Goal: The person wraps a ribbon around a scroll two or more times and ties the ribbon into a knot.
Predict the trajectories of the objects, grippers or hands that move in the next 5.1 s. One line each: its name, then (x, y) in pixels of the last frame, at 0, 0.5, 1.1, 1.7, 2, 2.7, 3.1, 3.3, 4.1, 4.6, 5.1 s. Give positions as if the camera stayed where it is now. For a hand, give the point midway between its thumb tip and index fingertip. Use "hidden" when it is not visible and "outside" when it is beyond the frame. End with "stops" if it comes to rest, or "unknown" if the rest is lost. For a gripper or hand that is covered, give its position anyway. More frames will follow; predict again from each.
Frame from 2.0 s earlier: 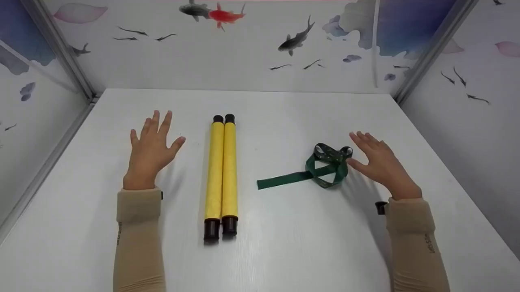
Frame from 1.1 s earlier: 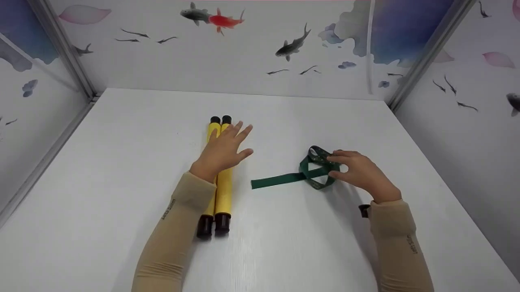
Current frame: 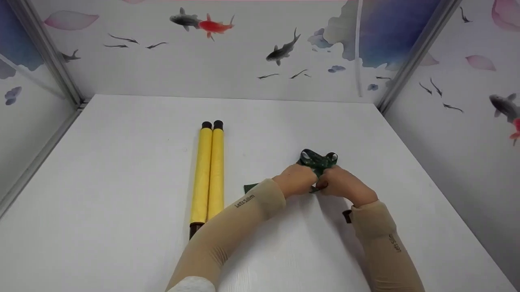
green patterned ribbon: (318, 164) (318, 166) (325, 171) (328, 157) (325, 152) (334, 139) (342, 131) (334, 140) (281, 187) (276, 187) (276, 187)
left hand: (312, 187) (312, 185) (290, 176) (261, 155) (244, 152) (226, 153) (214, 150) (210, 152) (185, 173) (195, 157) (225, 149)
right hand: (326, 191) (325, 184) (343, 172) (365, 160) (379, 155) (427, 138) (458, 130) (446, 137) (397, 193) (358, 175) (307, 165)

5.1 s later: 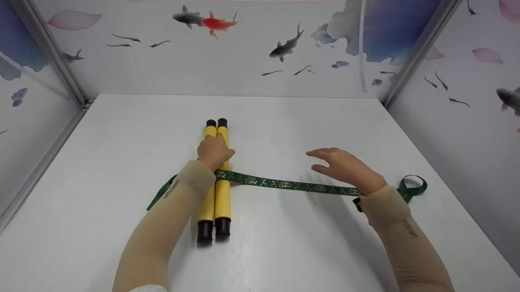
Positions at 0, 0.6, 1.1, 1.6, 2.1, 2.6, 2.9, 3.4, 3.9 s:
yellow scroll with dark end caps: (218, 179) (216, 179) (213, 179) (212, 180) (198, 177) (162, 155) (150, 134) (229, 155) (278, 188)
green patterned ribbon: (297, 186) (297, 186) (297, 186) (252, 179) (252, 181) (251, 183) (253, 182) (276, 185) (276, 185)
left hand: (231, 147) (228, 156) (225, 159) (225, 159) (212, 156) (175, 133) (162, 110) (241, 131) (287, 163)
right hand: (313, 162) (248, 159) (234, 167) (231, 170) (225, 180) (226, 184) (224, 175) (245, 141) (287, 172)

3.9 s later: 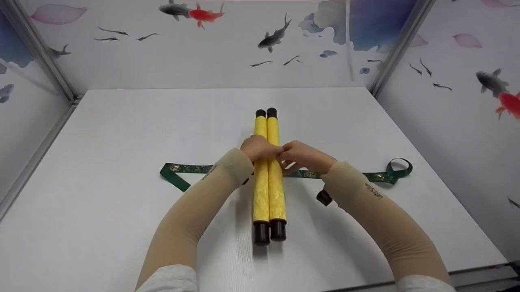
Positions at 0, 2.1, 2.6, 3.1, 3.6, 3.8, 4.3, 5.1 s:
yellow scroll with dark end caps: (268, 173) (289, 182) (268, 174) stops
green patterned ribbon: (299, 174) (305, 168) (282, 157) (275, 152) (270, 151) (271, 149) (260, 156) (255, 155)
left hand: (278, 150) (262, 166) (250, 152) (258, 141) (277, 133) (277, 131) (272, 139) (264, 143)
right hand: (277, 158) (312, 163) (293, 146) (274, 128) (270, 114) (269, 117) (275, 136) (268, 146)

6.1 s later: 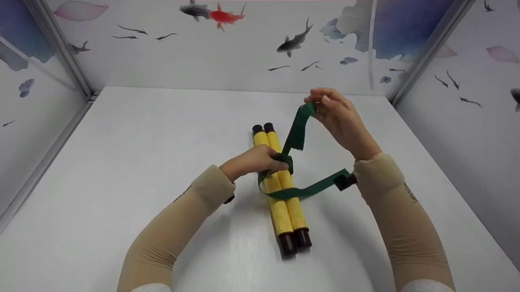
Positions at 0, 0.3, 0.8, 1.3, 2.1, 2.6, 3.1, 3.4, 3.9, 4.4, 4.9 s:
left hand: (288, 168) (285, 164) (280, 158) (277, 160) (273, 159) (251, 150) (223, 149) (215, 157) (217, 166) (263, 172) (257, 175)
right hand: (318, 101) (309, 93) (292, 163) (279, 167) (300, 168) (335, 146) (346, 153) (344, 168) (325, 167) (294, 169) (300, 175)

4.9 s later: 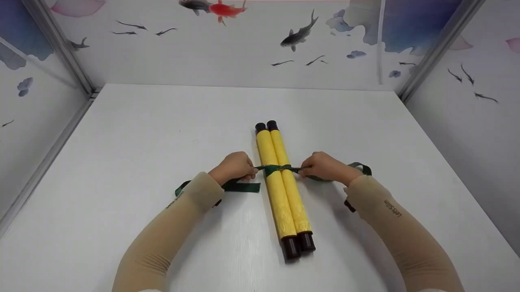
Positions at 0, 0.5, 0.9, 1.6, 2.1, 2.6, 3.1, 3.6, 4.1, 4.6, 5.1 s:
green patterned ribbon: (279, 169) (279, 168) (279, 168) (284, 166) (286, 162) (290, 152) (292, 150) (292, 150) (287, 149) (288, 153) (287, 156)
left hand: (260, 175) (267, 157) (280, 144) (291, 143) (291, 134) (291, 134) (291, 133) (290, 137) (290, 144) (291, 150) (287, 151)
right hand: (303, 176) (306, 162) (305, 150) (303, 140) (301, 135) (302, 134) (305, 135) (297, 142) (293, 147) (301, 140) (294, 143)

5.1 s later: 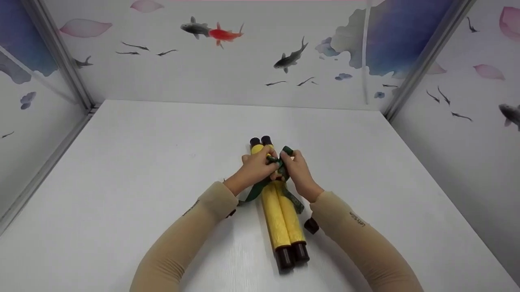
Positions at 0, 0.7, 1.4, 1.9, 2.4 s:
right hand: (287, 156) (283, 160) (280, 173) (285, 180) unknown

